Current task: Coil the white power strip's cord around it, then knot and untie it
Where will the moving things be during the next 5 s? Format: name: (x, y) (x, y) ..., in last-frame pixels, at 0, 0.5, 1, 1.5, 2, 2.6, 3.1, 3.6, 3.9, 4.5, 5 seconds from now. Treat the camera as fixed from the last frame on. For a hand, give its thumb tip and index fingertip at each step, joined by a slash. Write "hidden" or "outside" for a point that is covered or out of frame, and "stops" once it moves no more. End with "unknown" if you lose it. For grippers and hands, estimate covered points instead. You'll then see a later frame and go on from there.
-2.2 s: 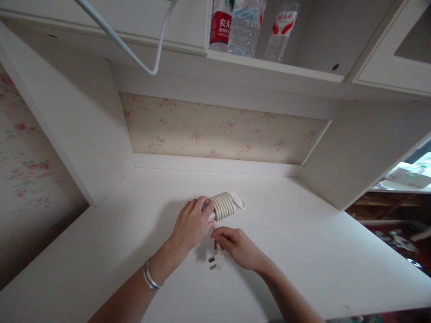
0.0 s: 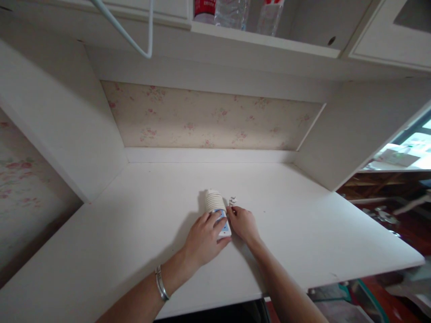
white power strip with cord: (218, 211) (217, 212) (214, 211) (214, 210) (214, 210) (214, 208) (214, 210) (216, 207) (215, 207) (228, 200) (254, 181)
left hand: (230, 239)/(229, 220) (226, 239)/(227, 222) (208, 237)/(213, 242) (200, 232)/(203, 239) (208, 221)/(211, 213) (210, 222)/(217, 212) (211, 219)/(218, 210) (206, 217)/(219, 210) (202, 217)/(218, 211) (190, 221)/(201, 218) (194, 223)/(202, 220)
right hand: (228, 206)/(228, 213) (229, 208)/(230, 215) (215, 227)/(217, 213) (210, 221)/(219, 216) (215, 221)/(218, 216) (213, 222)/(219, 216) (218, 224)/(217, 211) (213, 219)/(221, 214) (212, 216)/(220, 211) (231, 208)/(231, 192) (253, 186)/(257, 175)

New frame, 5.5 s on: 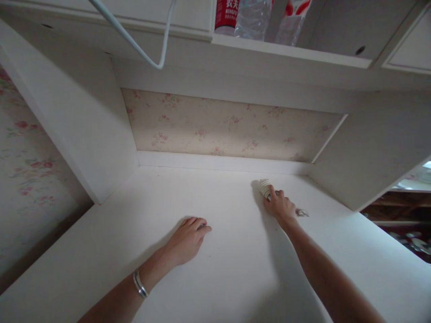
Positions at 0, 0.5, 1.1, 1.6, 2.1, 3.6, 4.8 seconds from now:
white power strip with cord: (269, 192) (278, 200) (279, 199) (280, 189) (278, 189) (280, 195) (280, 195)
left hand: (203, 234)/(213, 231) (204, 234)/(214, 231) (204, 234)/(214, 231) (205, 233)/(214, 231) (205, 233)/(214, 231) (196, 231)/(208, 223) (205, 239)/(210, 240)
right hand: (267, 197)/(271, 187) (274, 201)/(283, 201) (272, 201)/(283, 196) (275, 192)/(283, 186) (274, 193)/(282, 184) (205, 227)/(201, 231) (208, 222)/(204, 222)

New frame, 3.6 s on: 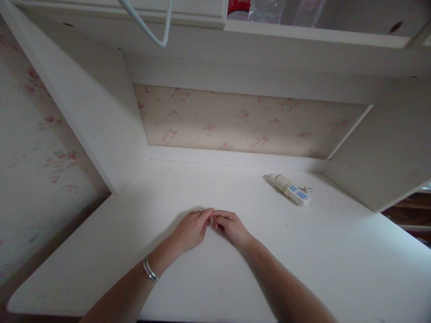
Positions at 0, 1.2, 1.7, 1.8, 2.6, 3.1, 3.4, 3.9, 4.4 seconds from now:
left hand: (205, 222)/(216, 215) (214, 230)/(218, 231) stops
right hand: (214, 219)/(210, 222) (216, 214)/(213, 214) stops

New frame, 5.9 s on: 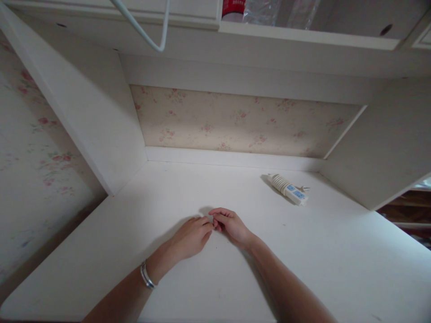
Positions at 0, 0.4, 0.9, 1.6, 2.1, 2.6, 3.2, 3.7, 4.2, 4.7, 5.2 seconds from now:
white power strip with cord: (288, 189) (288, 189) (288, 189) (286, 186) (267, 184) (223, 187) (198, 201) (190, 194) (192, 197) (202, 217) (198, 210)
left hand: (211, 231)/(216, 232) (211, 231)/(216, 232) (211, 231)/(217, 232) (212, 230)/(216, 232) (210, 231)/(213, 236) (217, 221)/(222, 219) (206, 210)/(213, 207) (199, 202)/(202, 196) (201, 205)/(204, 199) (212, 216)/(213, 216) (205, 211)/(209, 211)
right hand: (213, 216)/(210, 215) (213, 215)/(210, 215) (217, 211)/(213, 211) (289, 194)/(295, 191) (272, 186)/(274, 184) (229, 195)/(233, 188) (208, 211)/(214, 196) (201, 222)/(208, 199) (209, 215)/(212, 203) (206, 202)/(208, 204) (200, 192)/(204, 192)

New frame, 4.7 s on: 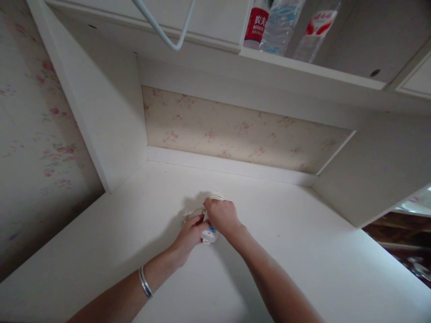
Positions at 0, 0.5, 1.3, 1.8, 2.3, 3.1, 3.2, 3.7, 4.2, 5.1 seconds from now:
white power strip with cord: (210, 221) (205, 214) (212, 225) (208, 201) (206, 213) (215, 213) (219, 221) (200, 204) (210, 231) (216, 225)
left hand: (213, 222)/(214, 221) (207, 216)/(210, 216) (203, 217)/(208, 221) (195, 206)/(199, 207) (198, 210)/(201, 213) (198, 212)/(205, 213) (201, 219)/(210, 219) (192, 204)/(196, 204) (195, 221)/(204, 221) (198, 218)/(208, 217)
right hand: (207, 207)/(209, 209) (202, 197)/(206, 197) (265, 169)/(263, 171) (281, 184)/(280, 184) (284, 181)/(284, 181) (234, 200)/(230, 204) (224, 200)/(217, 203) (243, 192)/(239, 187) (254, 198)/(255, 196) (232, 208)/(222, 208)

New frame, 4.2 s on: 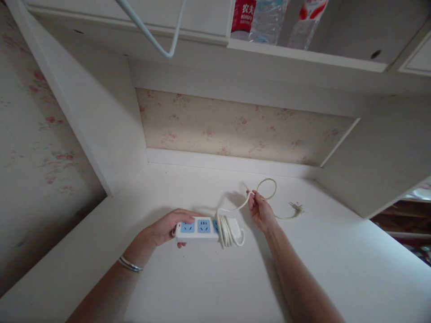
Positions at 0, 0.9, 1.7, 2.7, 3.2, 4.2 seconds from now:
white power strip with cord: (208, 229) (212, 223) (207, 212) (205, 220) (188, 225) (160, 171)
left hand: (194, 220)/(204, 219) (197, 217)/(207, 215) (192, 211)/(203, 208) (192, 217)/(202, 217) (181, 214)/(189, 216) (148, 184)/(156, 180)
right hand: (255, 193)/(255, 192) (231, 205)/(222, 205) (247, 198)/(247, 195) (255, 196)/(255, 194) (287, 199)/(291, 196) (260, 196)/(260, 198)

